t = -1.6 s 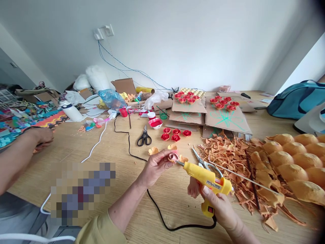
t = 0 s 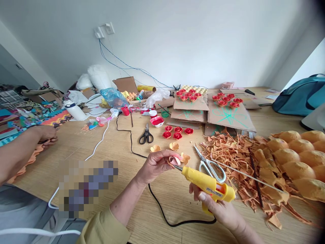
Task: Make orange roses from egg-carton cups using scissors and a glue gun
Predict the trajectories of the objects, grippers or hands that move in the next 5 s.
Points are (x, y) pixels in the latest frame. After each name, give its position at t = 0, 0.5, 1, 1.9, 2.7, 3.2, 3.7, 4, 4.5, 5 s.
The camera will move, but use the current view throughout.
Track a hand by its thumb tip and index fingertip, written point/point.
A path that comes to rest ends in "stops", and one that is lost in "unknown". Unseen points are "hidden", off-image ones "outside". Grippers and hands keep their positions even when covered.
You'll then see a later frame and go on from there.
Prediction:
yellow hot glue gun: (207, 184) (206, 184) (207, 184) (217, 167) (214, 170) (214, 168) (213, 167) (215, 169) (215, 171) (218, 172)
small rolled egg-carton rose bud: (174, 161) (175, 160) (174, 158) (181, 163) (189, 174) (189, 172) (189, 171) (189, 172) (190, 174) (192, 171)
left hand: (175, 167)/(179, 157) (174, 166)/(178, 157) (173, 165)/(177, 155) (180, 166)/(185, 162) (188, 176)/(195, 172) (191, 177)/(192, 170) (192, 176)/(193, 170) (193, 177)/(194, 169) (194, 180)/(195, 171) (193, 179)/(192, 170)
right hand: (198, 193)/(199, 201) (199, 193)/(200, 202) (199, 193)/(200, 201) (199, 172)/(202, 170) (192, 176)/(197, 173) (194, 173)/(198, 174) (195, 172)/(201, 173) (195, 172)/(200, 175) (195, 174)/(200, 178) (197, 173)/(202, 175)

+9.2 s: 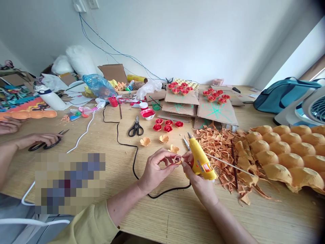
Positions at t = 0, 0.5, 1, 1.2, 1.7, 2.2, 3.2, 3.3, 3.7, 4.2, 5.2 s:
yellow hot glue gun: (201, 160) (201, 159) (201, 160) (201, 159) (200, 158) (199, 160) (203, 154) (203, 153) (208, 153) (204, 154) (202, 154)
small rolled egg-carton rose bud: (177, 159) (177, 160) (177, 161) (177, 160) (177, 162) (177, 163) (174, 155) (175, 158) (156, 140) (159, 147) (159, 148)
left hand: (179, 165)/(179, 158) (178, 165)/(178, 159) (179, 165)/(178, 159) (178, 163)/(177, 159) (178, 166)/(178, 161) (179, 167)/(177, 164) (175, 158)/(177, 155) (176, 160)/(179, 156) (158, 141)/(157, 137) (158, 149)/(161, 148) (144, 135)/(146, 138)
right hand: (182, 161)/(186, 162) (182, 161)/(187, 165) (183, 161)/(188, 166) (183, 160)/(188, 165) (182, 163)/(188, 164) (182, 162)/(187, 163) (188, 157)/(191, 158) (187, 157)/(191, 158) (193, 154)/(195, 155) (190, 156)/(191, 158) (189, 156)/(190, 158)

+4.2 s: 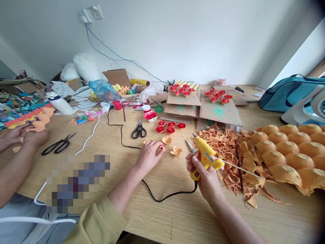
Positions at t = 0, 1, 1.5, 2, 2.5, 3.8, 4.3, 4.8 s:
yellow hot glue gun: (207, 155) (205, 155) (204, 155) (204, 155) (203, 155) (193, 165) (197, 161) (199, 161)
orange egg-carton petal cup: (147, 142) (149, 143) (150, 144) (150, 144) (151, 146) (162, 147) (167, 160) (165, 165)
left hand: (161, 151)/(164, 149) (147, 136)/(149, 140) (161, 146)/(161, 142) (151, 147)/(152, 139) (152, 150)/(155, 143) (161, 145)/(168, 140) (170, 167)/(176, 155) (152, 143)/(151, 140)
right hand: (192, 157)/(194, 159) (192, 158)/(193, 159) (193, 158)/(192, 159) (192, 158)/(192, 159) (191, 158)/(191, 160) (182, 171)/(183, 178) (187, 166)/(185, 171) (188, 166)/(186, 169)

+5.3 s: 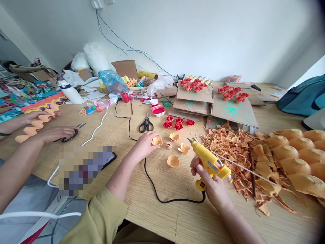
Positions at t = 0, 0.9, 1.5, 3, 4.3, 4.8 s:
yellow hot glue gun: (209, 161) (209, 161) (203, 158) (206, 158) (203, 156) (206, 156)
orange egg-carton petal cup: (173, 161) (173, 161) (182, 163) (184, 163) (183, 160) (182, 159)
orange egg-carton petal cup: (157, 141) (173, 160) (182, 161) (184, 162) (183, 158) (182, 158)
left hand: (160, 146)/(161, 136) (174, 171)/(183, 156) (184, 170)/(189, 158) (185, 155)/(191, 155) (186, 167)/(188, 154) (183, 152)/(184, 142)
right hand: (197, 166)/(193, 169) (197, 164)/(195, 169) (187, 163)/(192, 165) (190, 160)/(194, 163) (188, 161)/(192, 161) (192, 158)/(195, 161)

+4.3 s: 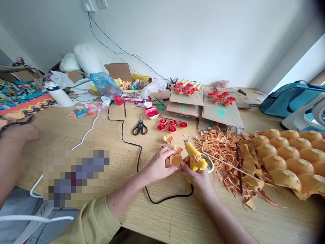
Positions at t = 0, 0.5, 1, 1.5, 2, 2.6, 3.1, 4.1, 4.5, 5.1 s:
yellow hot glue gun: (195, 157) (197, 157) (195, 166) (193, 167) (191, 167) stops
orange egg-carton petal cup: (178, 149) (173, 152) (167, 142) (168, 142) (168, 143) stops
left hand: (180, 169)/(181, 156) (176, 154)/(177, 144) (164, 142)/(166, 142) (165, 143)/(164, 146) (165, 143)/(164, 147) (165, 143)/(163, 147) (165, 143)/(163, 145) stops
right hand: (181, 162)/(185, 162) (185, 160)/(187, 162) (185, 172)/(185, 178) (183, 171)/(183, 175) (182, 171)/(184, 178) (180, 172)/(183, 179) (179, 172)/(182, 179) (180, 170)/(184, 179) stops

